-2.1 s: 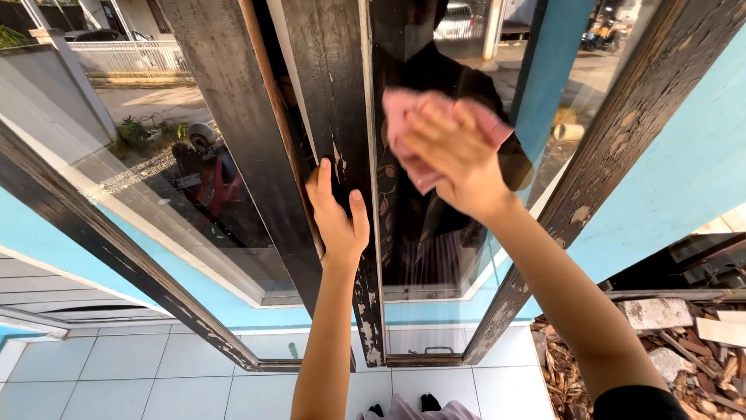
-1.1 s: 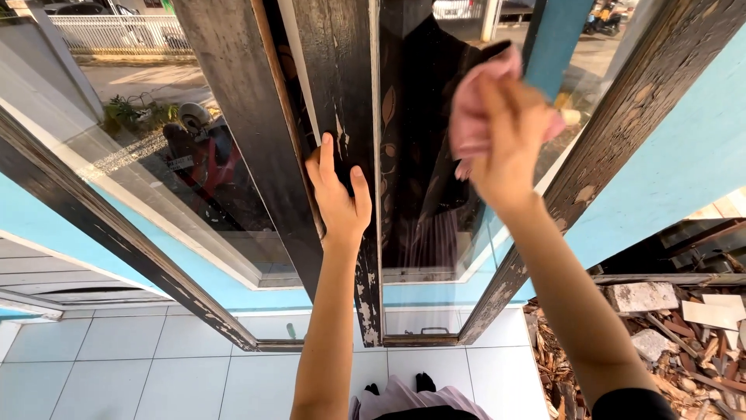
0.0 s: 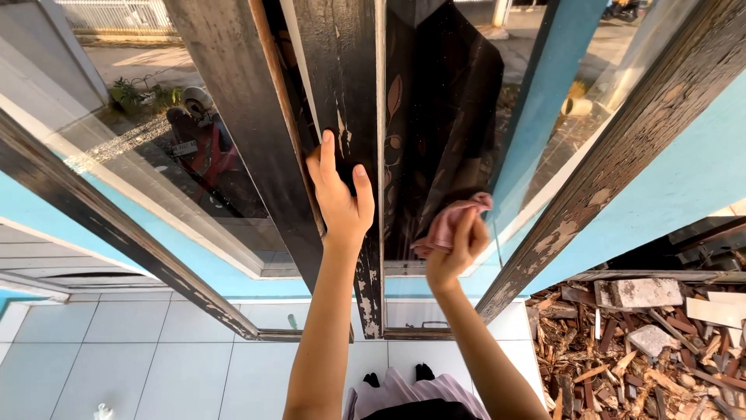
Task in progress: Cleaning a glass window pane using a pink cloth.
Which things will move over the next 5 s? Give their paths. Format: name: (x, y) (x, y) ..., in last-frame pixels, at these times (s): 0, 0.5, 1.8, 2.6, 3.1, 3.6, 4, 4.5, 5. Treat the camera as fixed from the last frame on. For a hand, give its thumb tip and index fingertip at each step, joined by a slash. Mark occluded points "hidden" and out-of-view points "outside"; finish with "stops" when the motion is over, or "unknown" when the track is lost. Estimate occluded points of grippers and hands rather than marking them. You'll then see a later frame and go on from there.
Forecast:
pink cloth: (452, 226) (429, 202) (434, 223) (471, 136) (429, 235) (496, 71) (421, 176) (453, 181) (464, 159)
left hand: (358, 166)/(325, 135) (357, 167)/(324, 136) (362, 197)/(330, 170) (361, 202)/(325, 176) stops
right hand: (450, 224)/(470, 209) (415, 213)/(409, 188) (416, 228)/(401, 218) (463, 145)/(463, 111) (420, 229)/(402, 215) (505, 79)/(514, 31) (418, 190)/(412, 177) (440, 191)/(437, 172) (457, 161)/(445, 154)

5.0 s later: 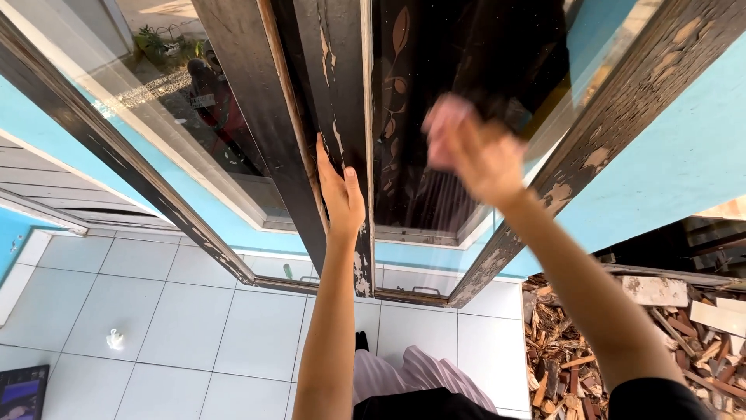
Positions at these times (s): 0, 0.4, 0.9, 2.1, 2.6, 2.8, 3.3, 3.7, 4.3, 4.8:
pink cloth: (455, 131) (426, 223) (521, 93) (436, 118) (399, 216) (403, 233) (479, 244) (424, 251) (475, 251) (392, 244)
left hand: (346, 166)/(319, 137) (349, 165)/(320, 137) (348, 165)/(319, 136) (341, 193)/(335, 176) (346, 196)/(334, 182) (349, 196)/(335, 182) (350, 201)/(330, 185) (349, 204)/(328, 187) (349, 200)/(335, 181) (351, 201)/(335, 182)
right hand: (448, 132)/(437, 124) (417, 232)/(403, 220) (500, 116)/(516, 81) (433, 137)/(419, 108) (400, 224)/(384, 213) (408, 243)/(386, 230) (484, 258)/(492, 226) (426, 251)/(434, 235) (476, 249)/(482, 235) (397, 246)/(405, 232)

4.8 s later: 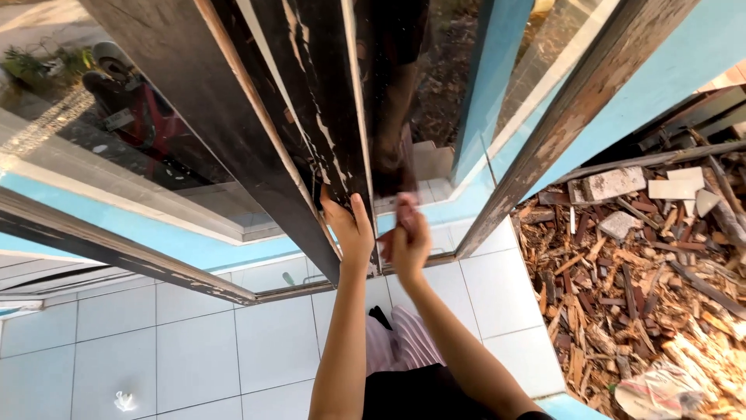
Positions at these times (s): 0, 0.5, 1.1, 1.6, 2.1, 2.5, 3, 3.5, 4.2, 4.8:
pink cloth: (400, 224) (477, 228) (399, 237) (401, 229) (402, 213) (410, 189) (407, 248) (405, 224) (420, 187) (457, 214)
left hand: (354, 195)/(328, 179) (352, 198)/(324, 180) (350, 198)/(328, 179) (350, 199)/(328, 181) (351, 197)/(329, 179) (352, 194)/(327, 175) (343, 192)/(316, 171) (350, 193)/(323, 170) (348, 195)/(323, 174) (411, 221)/(386, 197)
right hand: (406, 224)/(410, 208) (475, 218)/(482, 210) (404, 225)/(407, 217) (412, 218)/(406, 214) (411, 195)/(405, 193) (421, 170)/(413, 168) (421, 231)/(412, 233) (413, 208)/(405, 208) (428, 163)/(422, 163) (480, 195)/(456, 192)

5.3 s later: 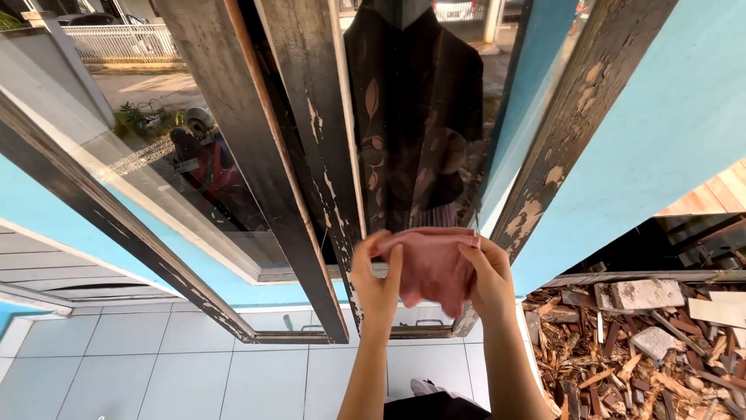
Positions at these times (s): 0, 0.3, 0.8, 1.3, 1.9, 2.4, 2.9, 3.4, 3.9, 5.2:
pink cloth: (431, 266) (443, 260) (427, 255) (425, 246) (465, 113) outside outside outside outside outside
left hand: (397, 249)/(390, 241) (426, 261)/(426, 234) (426, 255)/(432, 236) (354, 232)/(356, 225) (391, 133)/(358, 89) outside outside outside outside outside
right hand: (467, 245)/(453, 238) (456, 262)/(441, 256) (439, 252)/(433, 233) (503, 235)/(494, 229) (554, 120)/(588, 98) outside outside outside outside (461, 1)/outside

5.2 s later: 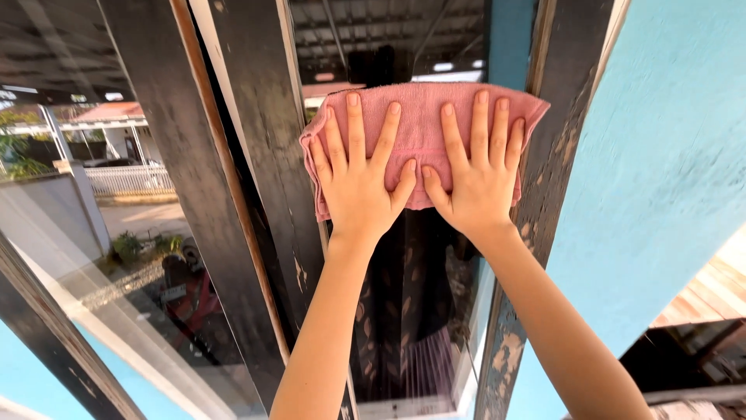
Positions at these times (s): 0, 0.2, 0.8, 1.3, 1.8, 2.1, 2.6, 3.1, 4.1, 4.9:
pink cloth: (420, 144) (422, 176) (422, 244) (421, 279) (420, 251) (417, 197) (412, 53) (398, 2) (409, 133) (422, 284)
left hand: (414, 159)/(396, 107) (415, 190)/(399, 145) (413, 257)/(400, 224) (411, 289)/(400, 261) (410, 259)/(399, 225) (408, 205)/(396, 160) (402, 64)/outside (387, 13)/outside (403, 153)/(382, 96) (415, 295)/(401, 263)
right hand: (423, 165)/(448, 107) (425, 196)/(448, 145) (427, 261)/(448, 223) (426, 293)/(445, 259) (426, 258)/(440, 220) (426, 204)/(438, 157) (422, 66)/outside (411, 20)/outside (419, 154)/(446, 89) (428, 299)/(451, 262)

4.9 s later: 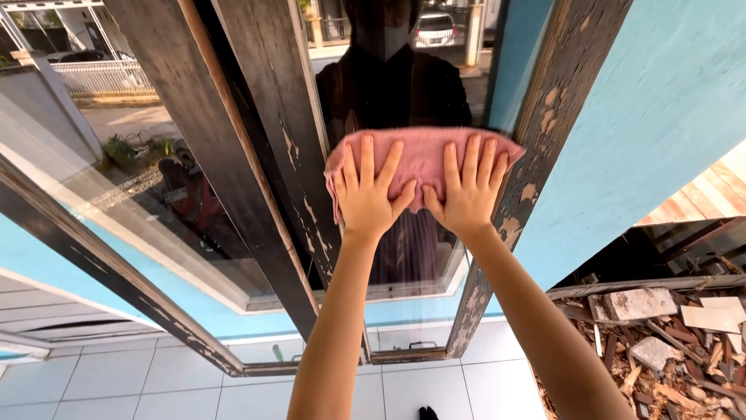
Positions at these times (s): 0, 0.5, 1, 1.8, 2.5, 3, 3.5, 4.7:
pink cloth: (420, 167) (412, 209) (413, 136) outside outside outside (419, 133) (408, 230)
left hand: (413, 178)/(398, 143) (403, 219)/(392, 191) (403, 139)/(394, 99) outside outside outside (414, 147)/(391, 104) (400, 237)/(387, 213)
right hand: (426, 183)/(451, 143) (419, 222)/(437, 189) (418, 151)/(447, 98) outside outside (423, 4)/outside (424, 152)/(456, 102) (414, 239)/(431, 210)

